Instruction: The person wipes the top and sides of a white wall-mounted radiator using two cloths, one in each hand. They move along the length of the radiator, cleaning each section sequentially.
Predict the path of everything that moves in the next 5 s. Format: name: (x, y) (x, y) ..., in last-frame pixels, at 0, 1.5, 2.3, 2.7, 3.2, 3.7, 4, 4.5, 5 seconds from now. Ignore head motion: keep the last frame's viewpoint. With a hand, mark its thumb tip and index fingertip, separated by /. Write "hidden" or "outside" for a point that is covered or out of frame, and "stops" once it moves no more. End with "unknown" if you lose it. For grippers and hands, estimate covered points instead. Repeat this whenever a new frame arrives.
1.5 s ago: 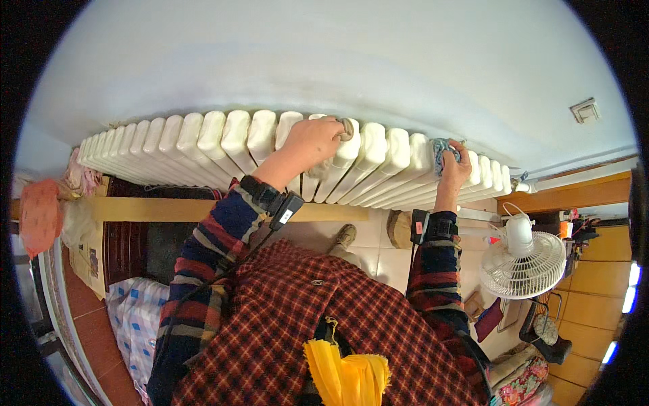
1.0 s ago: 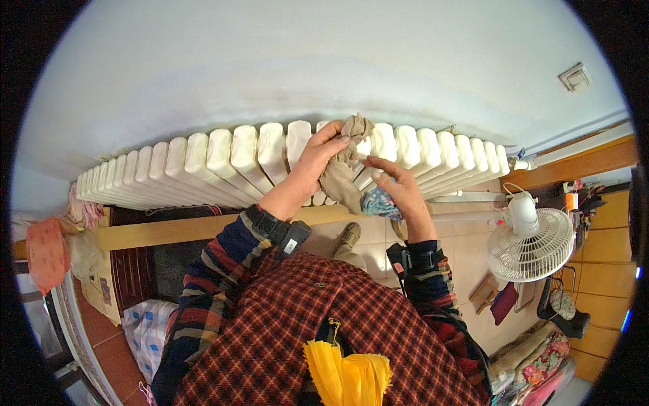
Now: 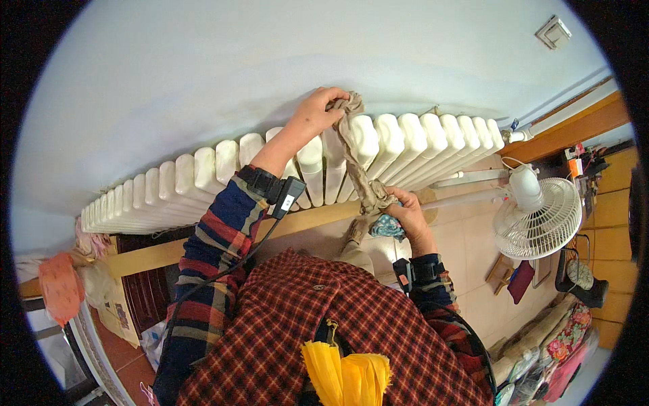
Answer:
long beige cloth: (358, 178) (360, 165) (362, 161) (354, 150) (350, 161) (363, 177) (362, 184) (382, 164) (378, 173)
blue dotted cloth: (386, 226) (378, 223) (387, 220) (357, 205) (359, 216) (382, 251) (388, 255) (388, 230) (384, 230)
left hand: (342, 111)/(345, 96) (345, 106)/(345, 105) (329, 144)/(339, 137) (343, 117)/(343, 115) (339, 127)/(335, 125) (337, 128)/(343, 119) (340, 124)/(343, 120) (365, 115)/(365, 112) (375, 128)/(363, 122)
right hand: (383, 206)/(377, 191) (370, 202)/(365, 193) (393, 186)/(383, 186) (357, 170)/(347, 168) (354, 181)/(347, 186) (377, 220)/(368, 223) (373, 228)/(366, 232) (389, 199)/(379, 200) (382, 199)/(374, 201)

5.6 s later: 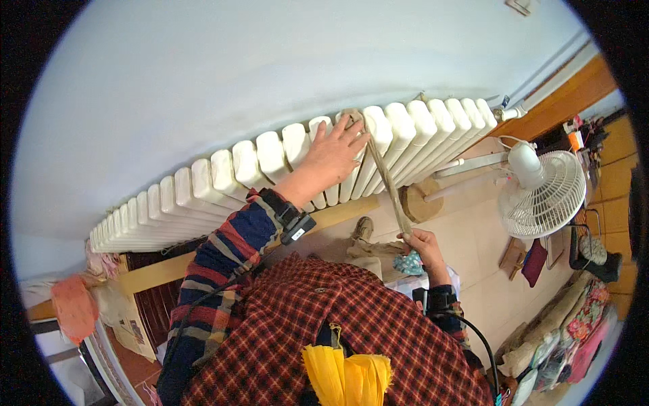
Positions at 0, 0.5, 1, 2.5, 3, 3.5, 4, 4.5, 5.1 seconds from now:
long beige cloth: (390, 188) (392, 225) (322, 184) (305, 178) (304, 176) (295, 177) (303, 174) (312, 176) (317, 226)
blue dotted cloth: (409, 264) (412, 272) (387, 243) (327, 232) (325, 229) (325, 225) (314, 225) (321, 239) (338, 258)
left hand: (357, 161)/(365, 136) (374, 210)/(387, 186) (261, 168)/(271, 156) (286, 139)/(286, 126) (287, 151)/(285, 124) (278, 146)/(280, 133) (284, 146)/(287, 129) (291, 131)/(292, 127) (294, 199)/(295, 196)
right hand: (404, 234)/(398, 237) (410, 246)/(405, 243) (382, 206)/(373, 215) (314, 202)/(315, 211) (315, 202)/(317, 210) (311, 199)/(313, 208) (311, 201)/(310, 211) (319, 208)/(318, 220) (336, 234)/(336, 240)

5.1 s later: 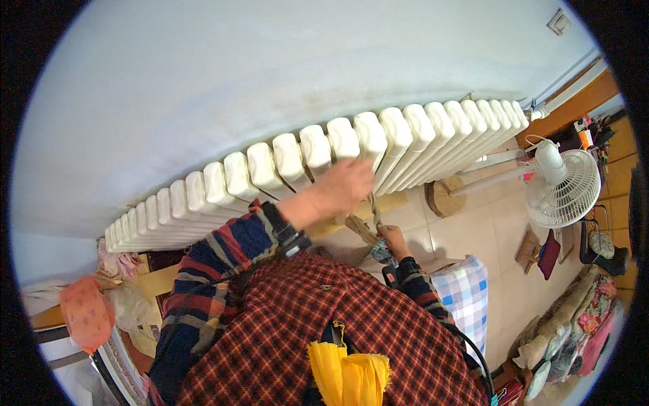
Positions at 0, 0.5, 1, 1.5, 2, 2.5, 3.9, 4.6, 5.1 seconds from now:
long beige cloth: (369, 218) (344, 178) (343, 194) (346, 180) (354, 196) (381, 243) (329, 209) (314, 143) (306, 197)
blue dotted cloth: (381, 252) (380, 253) (367, 241) (361, 238) (372, 250) (398, 268) (353, 232) (409, 131) (399, 133)
left hand: (360, 189)/(360, 186) (313, 121)/(315, 122) (323, 134)/(328, 123) (326, 130)/(324, 126) (327, 181)/(332, 153) (356, 256)/(357, 242) (327, 212)/(338, 175) (311, 165)/(319, 141) (291, 148)/(291, 129)
right hand: (379, 228)/(379, 234) (369, 224)/(367, 234) (353, 211)/(352, 222) (355, 208)/(354, 220) (367, 222)/(370, 234) (386, 253)/(390, 229) (348, 212)/(333, 199) (411, 102)/(406, 96) (401, 107)/(397, 104)

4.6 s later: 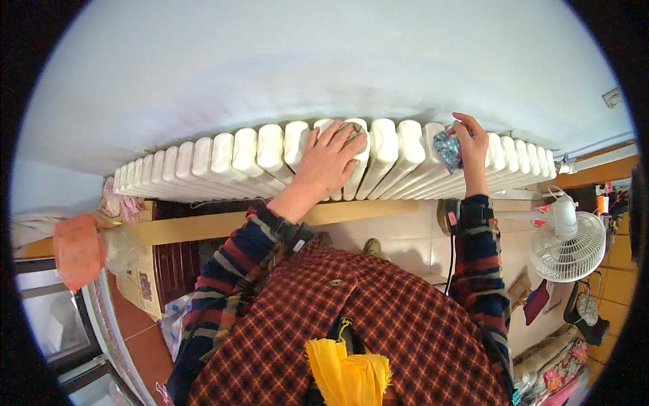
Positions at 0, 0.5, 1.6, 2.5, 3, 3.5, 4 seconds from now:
long beige cloth: (355, 135) (333, 186) (314, 182) (332, 187) (332, 186) (327, 180) (343, 206)
blue dotted cloth: (447, 149) (437, 149) stops
left hand: (347, 157)/(360, 135) (331, 134)/(335, 115) (311, 157)/(302, 139) (330, 118)/(322, 116) (335, 130)/(331, 118) (329, 156)/(326, 141) (339, 204)/(336, 188)
right hand: (457, 122)/(453, 115) (446, 124)/(442, 121) (442, 125)/(438, 124) stops

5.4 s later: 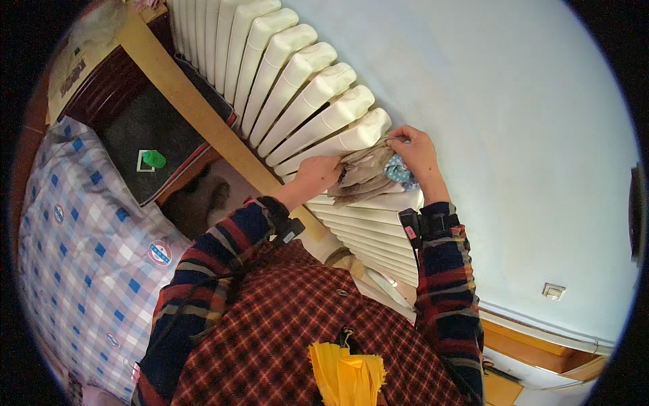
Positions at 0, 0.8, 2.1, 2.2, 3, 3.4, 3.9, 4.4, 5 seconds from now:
long beige cloth: (363, 173) (375, 170) (357, 170) (357, 170) (364, 162) (361, 170) (360, 161) (350, 175) (343, 47)
blue dotted cloth: (400, 173) (412, 169) (382, 148) (383, 150) (396, 150) (380, 146) (386, 153) (396, 211) (414, 189)
left hand: (341, 165)/(334, 168) (357, 161)/(358, 171) (309, 163)/(323, 151) (308, 166)/(323, 155) (311, 144)/(326, 128) (300, 139)/(319, 123) (318, 157)/(333, 141) (333, 187)/(339, 166) (329, 62)/(344, 41)
right hand: (388, 143)/(391, 138) (411, 140)/(416, 140) (381, 127)/(382, 125) (381, 132)/(382, 129) (398, 117)/(399, 114) (380, 123)/(384, 122) (383, 127)/(387, 127) (384, 164)/(380, 160) (433, 175)/(432, 174)

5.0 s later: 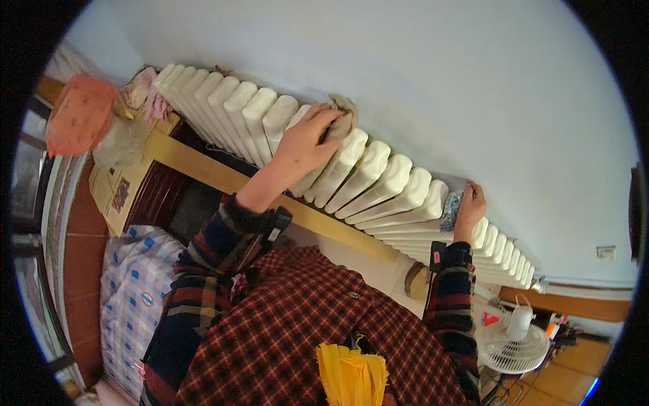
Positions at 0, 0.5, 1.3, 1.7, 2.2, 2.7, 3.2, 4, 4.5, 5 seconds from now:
long beige cloth: (340, 120) (336, 148) (368, 150) (380, 202) (390, 189) (372, 197) (391, 241) (375, 197) (369, 206) (374, 200)
blue dotted cloth: (451, 210) (454, 213) (465, 205) stops
left hand: (335, 139)/(338, 113) (317, 171)/(325, 163) (348, 167)/(357, 157) (367, 204)/(385, 194) (351, 195)/(356, 188) (361, 173)/(366, 174) (384, 243)/(410, 221) (372, 192)/(375, 205) (352, 208)/(348, 222) (368, 205)/(367, 218)
right hand: (469, 185)/(468, 183) (473, 189)/(474, 189) (494, 209)/(495, 206) (394, 203)/(393, 173) (436, 200)/(436, 188) (401, 228)/(402, 201) (426, 242)/(423, 234) (401, 148)/(404, 148) (399, 187)/(402, 183) (391, 182)/(397, 168)

